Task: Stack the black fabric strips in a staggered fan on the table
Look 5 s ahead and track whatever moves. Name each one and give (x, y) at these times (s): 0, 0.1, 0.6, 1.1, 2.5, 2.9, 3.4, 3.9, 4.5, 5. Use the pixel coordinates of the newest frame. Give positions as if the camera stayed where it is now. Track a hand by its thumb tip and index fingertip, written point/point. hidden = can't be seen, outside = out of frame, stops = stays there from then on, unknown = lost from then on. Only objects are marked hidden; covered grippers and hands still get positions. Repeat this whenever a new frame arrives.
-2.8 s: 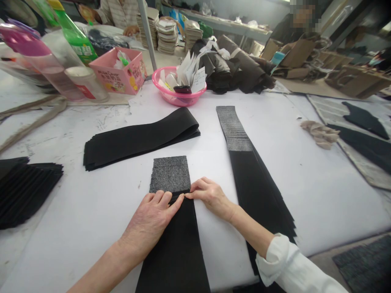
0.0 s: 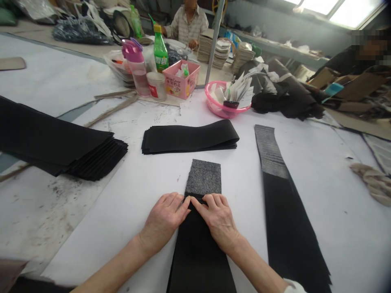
black fabric strip: (199, 252) (199, 251) (200, 252) (202, 267) outside outside outside outside outside outside
left hand: (186, 208)/(191, 199) (186, 208)/(190, 198) (186, 210)/(188, 199) (189, 206)/(187, 202) (216, 230)/(215, 232) (226, 250)/(222, 252) (189, 255)/(189, 245) (156, 257)/(151, 244) (162, 262)/(156, 265) (221, 288)/(210, 292)
right hand: (200, 209)/(192, 198) (200, 209)/(191, 198) (201, 207)/(193, 198) (203, 209)/(197, 200) (230, 230)/(233, 230) (228, 253)/(227, 247) (241, 267)/(244, 266) (250, 287)/outside (264, 274)/(260, 287) (238, 290)/(235, 285)

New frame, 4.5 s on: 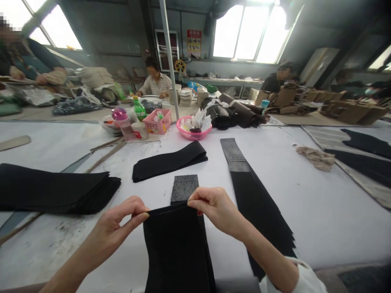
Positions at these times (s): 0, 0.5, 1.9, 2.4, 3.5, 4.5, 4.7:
black fabric strip: (176, 254) (172, 258) (196, 185) (164, 183) (168, 163) (172, 161) (171, 160)
left hand: (146, 217)/(144, 223) (171, 211)/(169, 219) (167, 239)/(169, 238) (128, 194)/(132, 189) unknown
right hand: (191, 202)/(191, 210) (179, 211)/(179, 212) (233, 136)/(229, 135) (211, 143)/(209, 148) (202, 148)/(204, 150) stops

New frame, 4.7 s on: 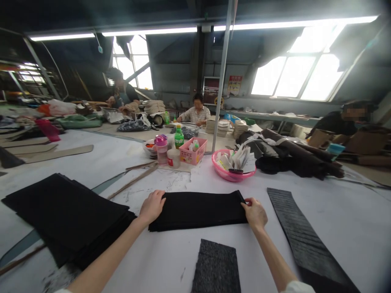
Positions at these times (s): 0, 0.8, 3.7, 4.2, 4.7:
black fabric strip: (199, 209) (199, 211) (196, 229) stops
left hand: (164, 199)/(166, 193) (177, 200)/(176, 196) outside unknown

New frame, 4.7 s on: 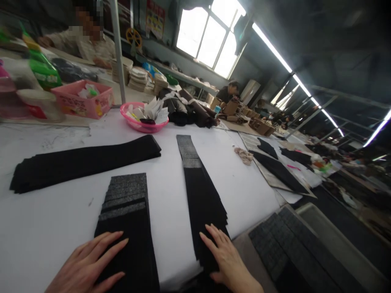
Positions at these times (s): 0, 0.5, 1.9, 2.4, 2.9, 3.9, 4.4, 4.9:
black fabric strip: (204, 199) (205, 205) (195, 214) (191, 232) (167, 253) (123, 273) (124, 265) (125, 262)
right hand: (216, 274)/(201, 236) (225, 245)/(220, 245) (198, 186)/(197, 181) (211, 176)/(198, 180) (167, 203)/(162, 203) (131, 216)/(135, 221) (138, 209)/(144, 215) (139, 208)/(145, 214)

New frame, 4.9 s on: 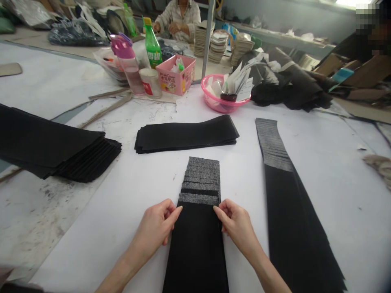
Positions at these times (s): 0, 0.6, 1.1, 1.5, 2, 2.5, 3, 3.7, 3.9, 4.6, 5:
left hand: (182, 206)/(174, 220) (185, 207)/(175, 222) (185, 207)/(175, 222) (185, 208)/(175, 222) (184, 208)/(175, 221) (182, 206)/(174, 220) (184, 207)/(174, 221) (185, 208)/(175, 222) (184, 207)/(175, 221) (182, 208)/(175, 216) (184, 213)/(201, 201)

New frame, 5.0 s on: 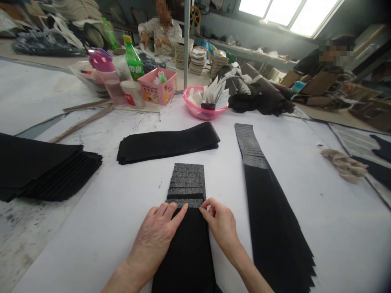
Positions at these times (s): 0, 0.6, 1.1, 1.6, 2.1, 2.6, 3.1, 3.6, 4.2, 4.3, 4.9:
black fabric strip: (186, 254) (184, 258) (183, 258) (183, 258) (182, 257) (182, 258) (180, 258) (181, 261) (178, 269) (176, 269) (175, 273)
left hand: (170, 219)/(187, 205) (171, 219)/(187, 206) (167, 218)/(180, 211) (167, 216)/(180, 211) (168, 212)/(166, 205) (169, 211)/(173, 199) (166, 209)/(169, 199) (165, 221)/(162, 214) (164, 227)/(159, 224) (163, 227)/(158, 225) (161, 234)/(162, 229)
right hand: (203, 209)/(204, 213) (193, 205)/(192, 207) (197, 206)/(200, 204) (188, 206)/(189, 200) (188, 205)/(189, 200) (188, 205)/(189, 200) (188, 205)/(188, 201) (187, 205)/(187, 207) (182, 225)/(180, 220) (180, 232)/(176, 224) (180, 231)/(177, 221)

